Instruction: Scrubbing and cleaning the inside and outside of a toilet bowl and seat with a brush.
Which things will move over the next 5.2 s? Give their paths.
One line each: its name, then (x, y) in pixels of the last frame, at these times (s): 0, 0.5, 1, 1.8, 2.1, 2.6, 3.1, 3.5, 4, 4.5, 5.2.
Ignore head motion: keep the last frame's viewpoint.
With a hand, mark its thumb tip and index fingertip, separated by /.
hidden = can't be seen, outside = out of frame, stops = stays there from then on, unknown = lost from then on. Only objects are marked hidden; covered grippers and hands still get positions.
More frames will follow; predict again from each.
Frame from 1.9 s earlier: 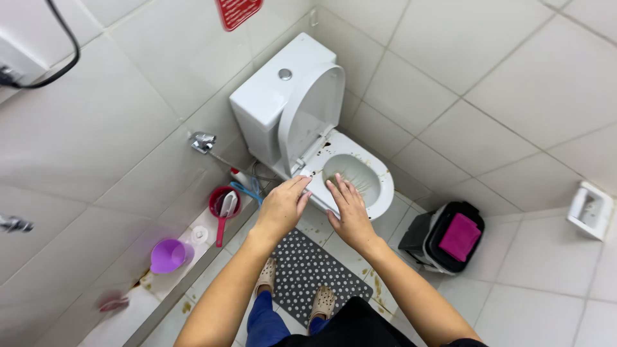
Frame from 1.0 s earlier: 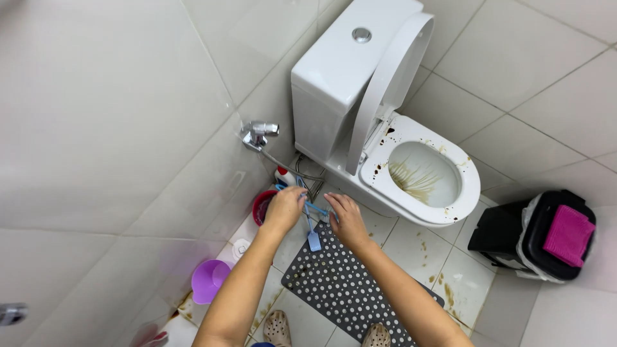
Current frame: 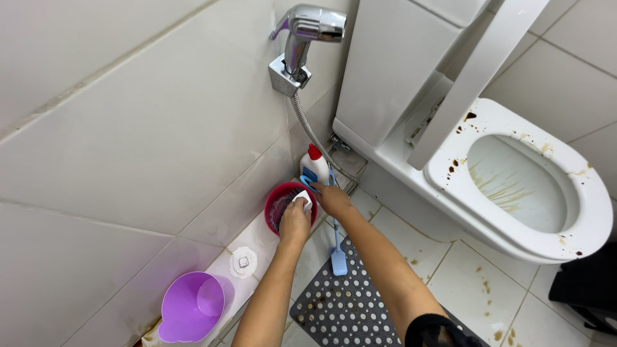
blue toilet brush with round white bristle head: (314, 187) (329, 215) (546, 230) hidden hidden hidden hidden hidden hidden hidden hidden
white oval toilet seat: (519, 182) (519, 182) (519, 182) (519, 182) (519, 182) (519, 182) (519, 182) (519, 182) (519, 182) (514, 160) outside
left hand: (309, 211)/(305, 201) (296, 210)/(293, 203) (391, 232)/(374, 225) outside outside outside outside outside outside outside outside
right hand: (316, 194)/(311, 184) (329, 200)/(326, 196) (390, 238)/(381, 225) unknown

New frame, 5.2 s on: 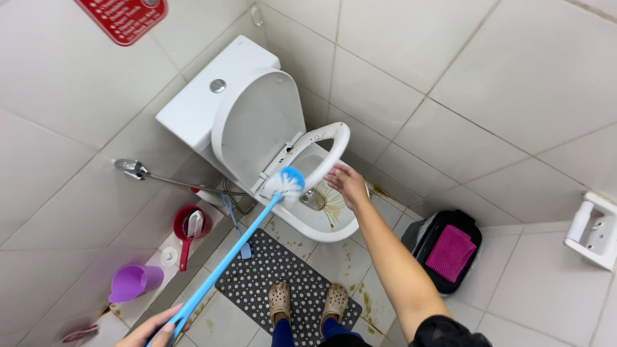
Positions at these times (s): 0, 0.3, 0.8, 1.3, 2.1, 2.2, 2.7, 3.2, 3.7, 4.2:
blue toilet brush with round white bristle head: (234, 251) (257, 254) (292, 178) (257, 149) (276, 158) (285, 169) (320, 202) (330, 202) (325, 208) (336, 195)
white oval toilet seat: (308, 159) (284, 146) (278, 131) (258, 117) stops
left hand: (169, 322)/(177, 307) (216, 293)/(218, 284) (278, 179)/(277, 181) (241, 153)/(242, 150) (259, 162)/(258, 161) (267, 172)/(267, 173) (313, 220)/(314, 221) (326, 221)/(322, 216) (318, 237)/(315, 231) (341, 212)/(344, 213)
right hand: (338, 170)/(336, 166) (295, 147)/(292, 133) (286, 135)/(277, 119) (296, 129)/(293, 116) (347, 179)/(344, 173) (349, 181)/(346, 176) (351, 188)/(348, 182) (367, 202)/(365, 196) (364, 202)/(361, 196) (369, 209)/(366, 203)

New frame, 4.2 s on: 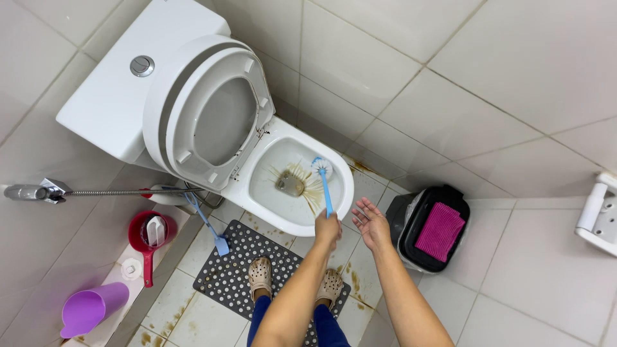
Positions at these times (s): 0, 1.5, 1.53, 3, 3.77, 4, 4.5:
blue toilet brush with round white bristle head: (327, 196) (320, 212) (316, 210) (281, 207) (279, 191) (281, 186) (287, 201)
left hand: (335, 216)/(338, 216) (314, 245)/(309, 234) (310, 238)/(306, 229) (280, 230)/(280, 228) (275, 214)/(274, 212) (278, 200)/(273, 193) (281, 218)/(283, 221)
right hand: (366, 209)/(362, 201) (348, 199)/(345, 191) (347, 199)/(345, 191) (360, 205)/(357, 197) (342, 201)/(339, 194) (334, 196)/(332, 188) (331, 188)/(329, 181)

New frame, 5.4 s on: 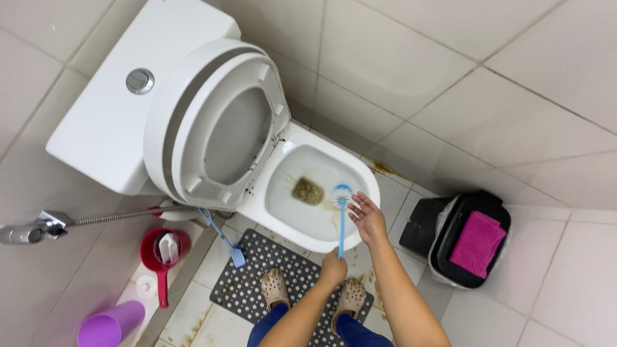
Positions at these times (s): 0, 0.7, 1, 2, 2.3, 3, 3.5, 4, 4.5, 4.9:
blue toilet brush with round white bristle head: (342, 224) (324, 198) (289, 193) (293, 188) (311, 202) (305, 207) (339, 218) (321, 223) (293, 212) (331, 222)
left hand: (341, 257)/(340, 247) (326, 230)/(323, 219) (278, 224)/(280, 212) (285, 204)/(284, 205) (298, 214)/(298, 216) (314, 216)/(314, 212) (331, 244)/(332, 243) (320, 261)/(311, 240) (286, 230)/(284, 230) (305, 243)/(305, 240)
right hand: (361, 207)/(357, 197) (373, 214)/(369, 204) (370, 212)/(366, 202) (370, 210)/(366, 201) (368, 205)/(364, 196) (372, 203)/(367, 195) (372, 206)/(367, 198) (373, 206)/(369, 196) (374, 203)/(369, 194) (374, 210)/(370, 201)

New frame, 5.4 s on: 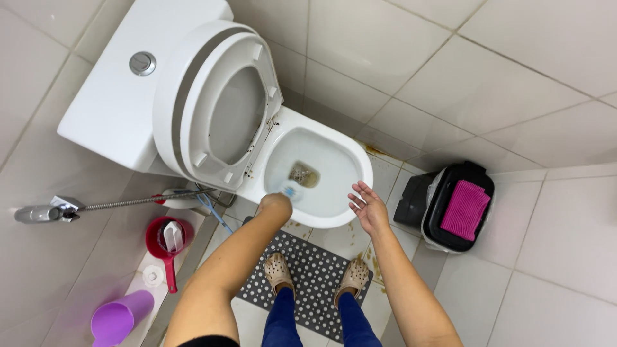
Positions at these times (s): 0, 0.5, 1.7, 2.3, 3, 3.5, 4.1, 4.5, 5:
blue toilet brush with round white bristle head: (286, 195) (276, 168) (305, 185) (300, 174) (305, 198) (303, 179) (297, 189) (302, 205) (338, 208)
left hand: (282, 213)/(283, 211) (266, 187)/(262, 183) (304, 220)/(301, 208) (296, 186)/(293, 181) (295, 225)/(296, 214) (295, 195)/(295, 194) (298, 195)/(298, 197) (309, 226)/(313, 229) (333, 227)/(334, 233)
right hand: (362, 191)/(358, 183) (357, 193)/(354, 183) (356, 179)/(352, 171) (358, 173)/(353, 166) (354, 171)/(350, 164) (355, 169)/(350, 161) (354, 174)/(350, 168) (357, 179)/(352, 171) (365, 186)/(360, 177)

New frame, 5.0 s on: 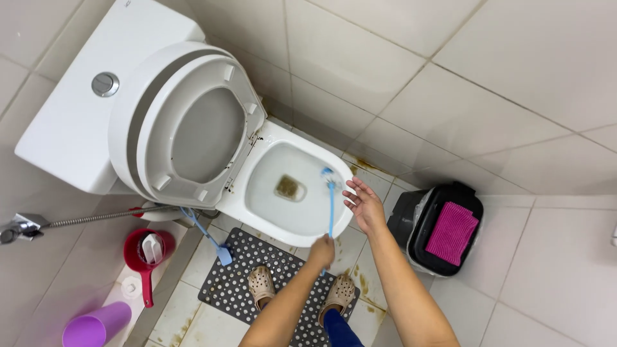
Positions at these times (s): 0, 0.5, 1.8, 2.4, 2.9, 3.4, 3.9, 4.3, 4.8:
blue toilet brush with round white bristle head: (332, 210) (334, 215) (289, 185) (284, 201) (282, 187) (291, 201) (284, 187) (283, 196) (298, 213)
left hand: (325, 230)/(327, 236) (333, 244)/(328, 239) (281, 210)/(277, 199) (272, 214)/(274, 211) (288, 208)/(285, 209) (286, 228)/(285, 228) (282, 206)/(280, 206) (287, 211)/(289, 215) (293, 232)/(291, 234)
right hand: (357, 189)/(352, 179) (367, 196)/(363, 186) (330, 195)/(327, 185) (336, 191)/(332, 182) (342, 183)/(337, 177) (337, 180)/(332, 172) (337, 178)/(333, 171) (337, 186)/(333, 178) (331, 188)/(326, 180)

